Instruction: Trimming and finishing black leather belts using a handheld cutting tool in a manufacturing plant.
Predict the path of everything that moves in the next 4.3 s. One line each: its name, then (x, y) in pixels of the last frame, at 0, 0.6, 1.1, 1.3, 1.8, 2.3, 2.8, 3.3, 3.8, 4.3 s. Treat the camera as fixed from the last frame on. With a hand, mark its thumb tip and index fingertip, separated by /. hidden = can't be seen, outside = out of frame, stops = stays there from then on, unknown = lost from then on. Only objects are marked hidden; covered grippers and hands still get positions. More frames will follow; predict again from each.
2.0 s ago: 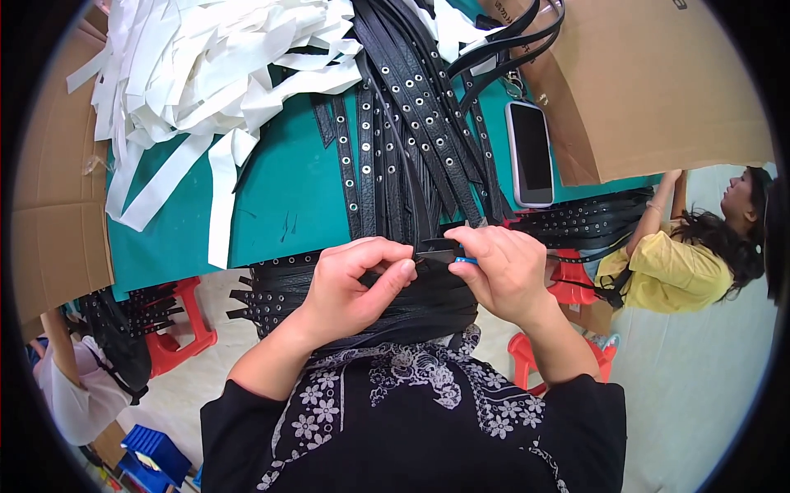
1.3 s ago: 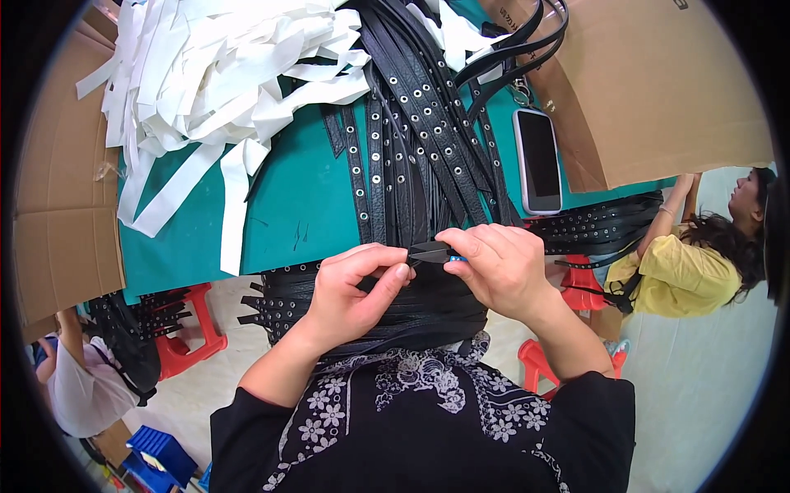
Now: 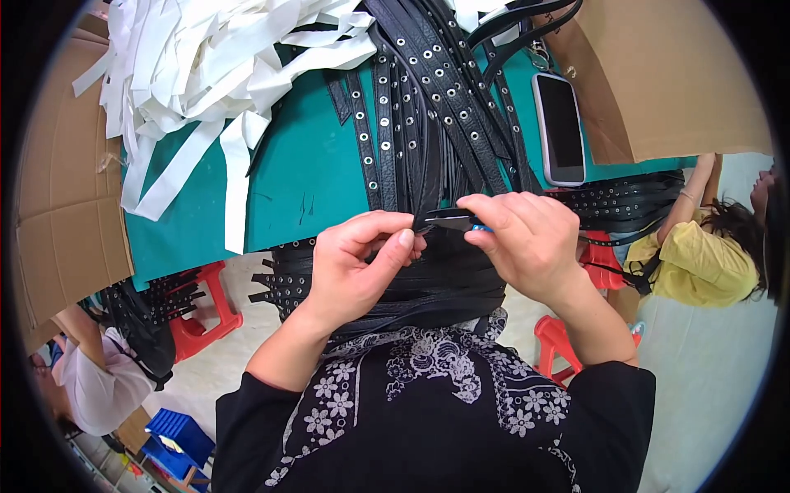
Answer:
blue-handled thread snips: (464, 219) (456, 220) (455, 217) (454, 218) (463, 187) (436, 203) (440, 212) (432, 238) (394, 155) (424, 64)
black leather belt with eyelets: (431, 160) (432, 155) (435, 155) (433, 157) (420, 145) (401, 123) (392, 137) (371, 128) (336, 127) (373, 149)
left hand: (407, 238)/(415, 223) (415, 234)/(423, 219) (414, 237)/(423, 219) (414, 234)/(421, 218) (387, 232)/(407, 232) (377, 223)/(386, 202) (397, 252)/(385, 204) (368, 165)/(387, 159) (319, 174)/(355, 161) (315, 271)/(337, 286)
right hand: (470, 233)/(472, 200) (458, 233)/(463, 203) (459, 229)/(466, 202) (461, 229)/(464, 202) (423, 193)/(426, 188) (404, 208)/(395, 210) (415, 218)/(401, 221) (397, 252)/(401, 258) (359, 155)/(376, 161) (397, 46)/(395, 45)

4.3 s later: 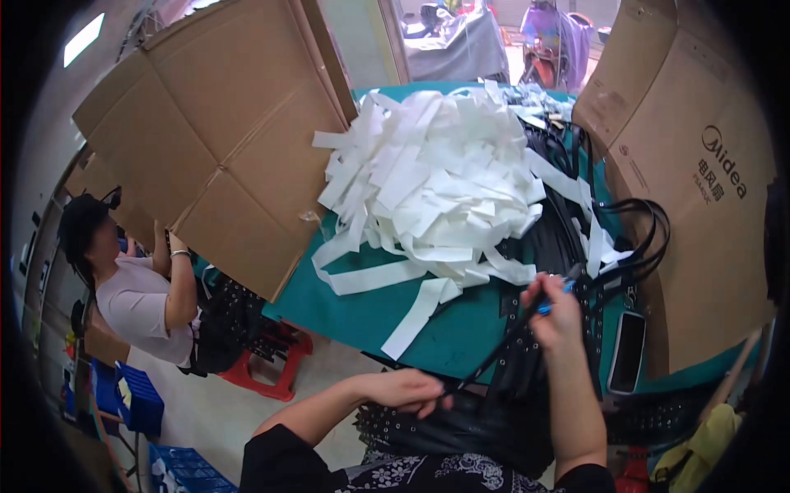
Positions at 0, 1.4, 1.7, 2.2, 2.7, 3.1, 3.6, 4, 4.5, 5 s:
blue-handled thread snips: (558, 293) (640, 349) (636, 451) (565, 415) (519, 398) (497, 388) (495, 384) (525, 364) (488, 376) (483, 372)
black leather belt with eyelets: (512, 335) (540, 380) (553, 462) (487, 442) hidden hidden hidden hidden hidden hidden
black leather belt with eyelets: (517, 314) (517, 314) (517, 314) (517, 314) (497, 317) (493, 315) (495, 311) (497, 310) (490, 314) (489, 314)
left hand: (442, 390)/(444, 408) (466, 411)/(473, 407) (491, 459)/(509, 444) (470, 418)/(465, 420) (460, 398)/(467, 386) (464, 396)/(472, 385) (464, 394)/(473, 384) (465, 391)/(475, 383) (449, 383)/(463, 380) (449, 385)/(461, 381)
right hand: (547, 278)/(547, 277) (618, 344)/(633, 343) (631, 457)/(633, 459) (542, 414)/(558, 420) (517, 402)/(517, 400) (496, 395)/(506, 383) (494, 391)/(504, 376) (523, 367)/(521, 362) (488, 382)/(499, 370) (486, 378)/(498, 366)

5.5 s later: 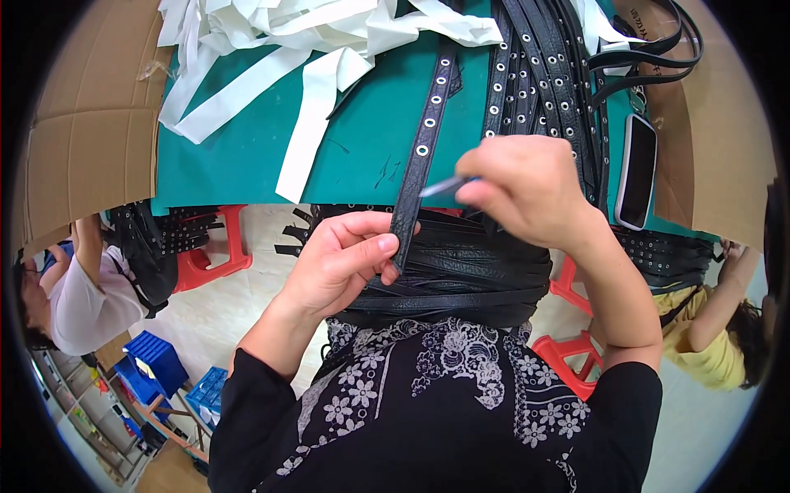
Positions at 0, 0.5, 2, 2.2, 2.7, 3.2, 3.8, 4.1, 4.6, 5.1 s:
blue-handled thread snips: (454, 184) (511, 265) (485, 211) (487, 210) (480, 206) (476, 205) (487, 220) (475, 213) (471, 209) (488, 203)
black leather belt with eyelets: (436, 101) (460, 114) (467, 110) (469, 111) (459, 109) (458, 108) (468, 96) (464, 97) stops
left hand: (389, 236)/(410, 226) (447, 242)/(444, 261) (436, 223)/(425, 232) (409, 209)/(400, 209) (441, 224)/(440, 222) (428, 237)/(438, 237) (433, 245)/(443, 233) (421, 236)/(435, 232) (422, 232)/(433, 231) (414, 221)/(434, 231)
right hand: (457, 203)/(470, 171) (497, 279)/(518, 251) (466, 207)/(439, 213) (475, 202)/(438, 212) (462, 201)/(440, 210) (461, 202)/(426, 204) (495, 237)/(488, 200) (488, 226)/(476, 192) (483, 224)/(475, 193) (488, 213)/(487, 181)

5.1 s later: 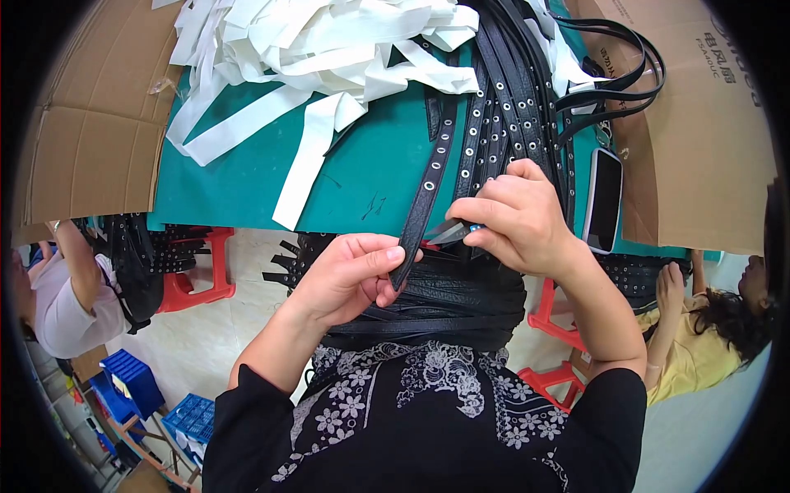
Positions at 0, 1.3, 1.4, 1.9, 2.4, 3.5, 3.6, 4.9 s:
blue-handled thread snips: (462, 230) (452, 208) (451, 228) (457, 209) (442, 197) (479, 306) stops
black leather belt with eyelets: (442, 145) (441, 152) (439, 154) (434, 155) (456, 147) (467, 177) (467, 177) (457, 175)
left hand: (399, 248)/(416, 257) (386, 242)/(409, 255) (388, 245)/(408, 257) (404, 281)/(423, 252) (404, 268)/(418, 290) (450, 284)/(434, 302) (451, 284)/(435, 302) (452, 274)/(445, 299)
right hand: (462, 239)/(460, 212) (458, 230)/(459, 205) (461, 246)/(458, 214) (438, 217)/(432, 216) (420, 223)/(441, 200) (474, 325)/(490, 295) (474, 325)/(491, 295) (477, 317)/(493, 291)

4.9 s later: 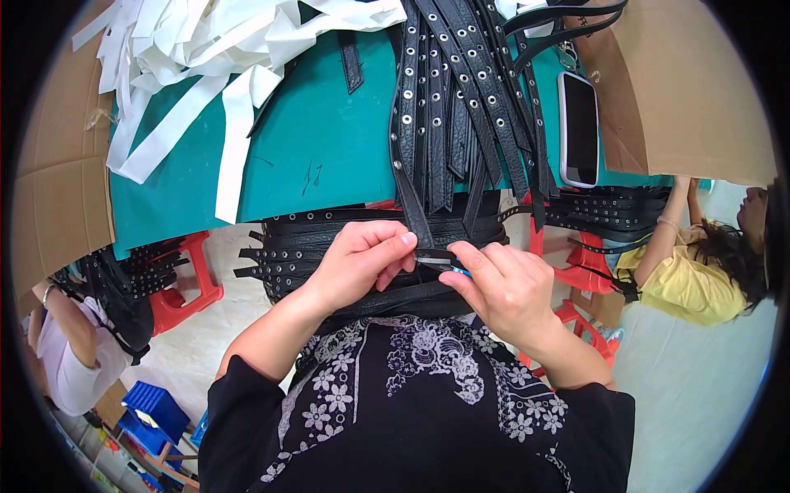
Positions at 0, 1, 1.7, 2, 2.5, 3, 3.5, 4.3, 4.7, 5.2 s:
blue-handled thread snips: (449, 261) (532, 246) (442, 215) (441, 214) (464, 63) (564, 53) (609, 166) (600, 250) (484, 172) (470, 249)
black leather belt with eyelets: (397, 123) (392, 113) (385, 114) (388, 106) (404, 93) (404, 126) (409, 208) (387, 275) hidden hidden
black leather belt with eyelets: (351, 64) (351, 64) (351, 64) (351, 64) (351, 64) (351, 64) (351, 64) (351, 64) (348, 33) (358, 132)
left hand: (410, 236)/(408, 265) (403, 241)/(410, 264) (390, 268)/(386, 278) (356, 205)/(367, 210) (315, 293)/(313, 294) (249, 378)/(246, 371) (207, 341)/(198, 332) (275, 265)/(273, 260) (355, 53)/(333, 52) (387, 197)/(393, 211)
right hand: (448, 280)/(460, 248) (492, 254)/(502, 233) (404, 238)/(426, 226) (403, 238)/(426, 229) (421, 52)/(443, 57) (518, 34)/(545, 44) (626, 142)/(631, 140) (585, 230)/(587, 241) (436, 164)/(470, 177) (467, 261)/(478, 236)

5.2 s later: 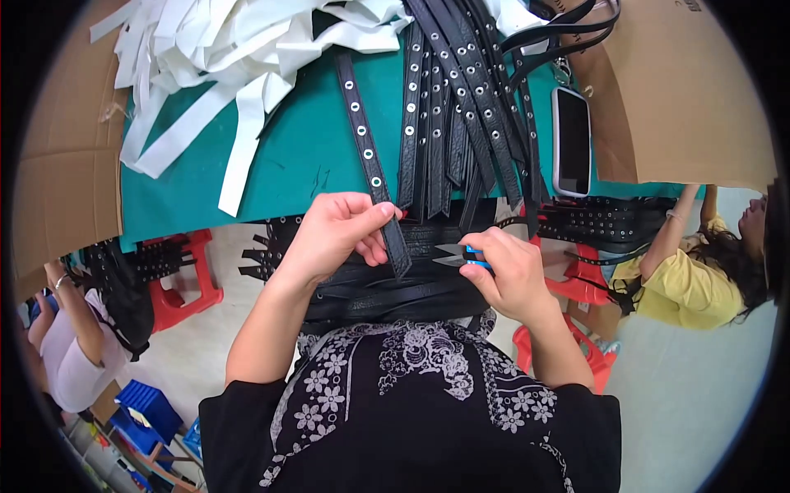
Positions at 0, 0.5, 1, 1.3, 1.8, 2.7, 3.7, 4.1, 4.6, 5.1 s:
blue-handled thread snips: (465, 255) (444, 268) (436, 270) (436, 268) (437, 266) (462, 249) (467, 234) (436, 230) (430, 225) (430, 227)
left hand: (390, 205)/(395, 219) (402, 219)/(402, 218) (407, 216)/(407, 218) (405, 213)/(406, 217) (404, 210)/(406, 213) (408, 212)/(409, 215) (405, 206)/(387, 214) (401, 209)/(384, 214) (398, 212)/(381, 216) (395, 214)/(378, 217)
right hand: (463, 266)/(473, 243) (441, 280)/(453, 257) (434, 281)/(445, 259) (432, 281)/(444, 258) (433, 277)/(446, 256) (424, 272)/(446, 242) (467, 244)/(469, 219) (439, 239)/(438, 216) (431, 234)/(432, 212) (431, 236)/(429, 215)

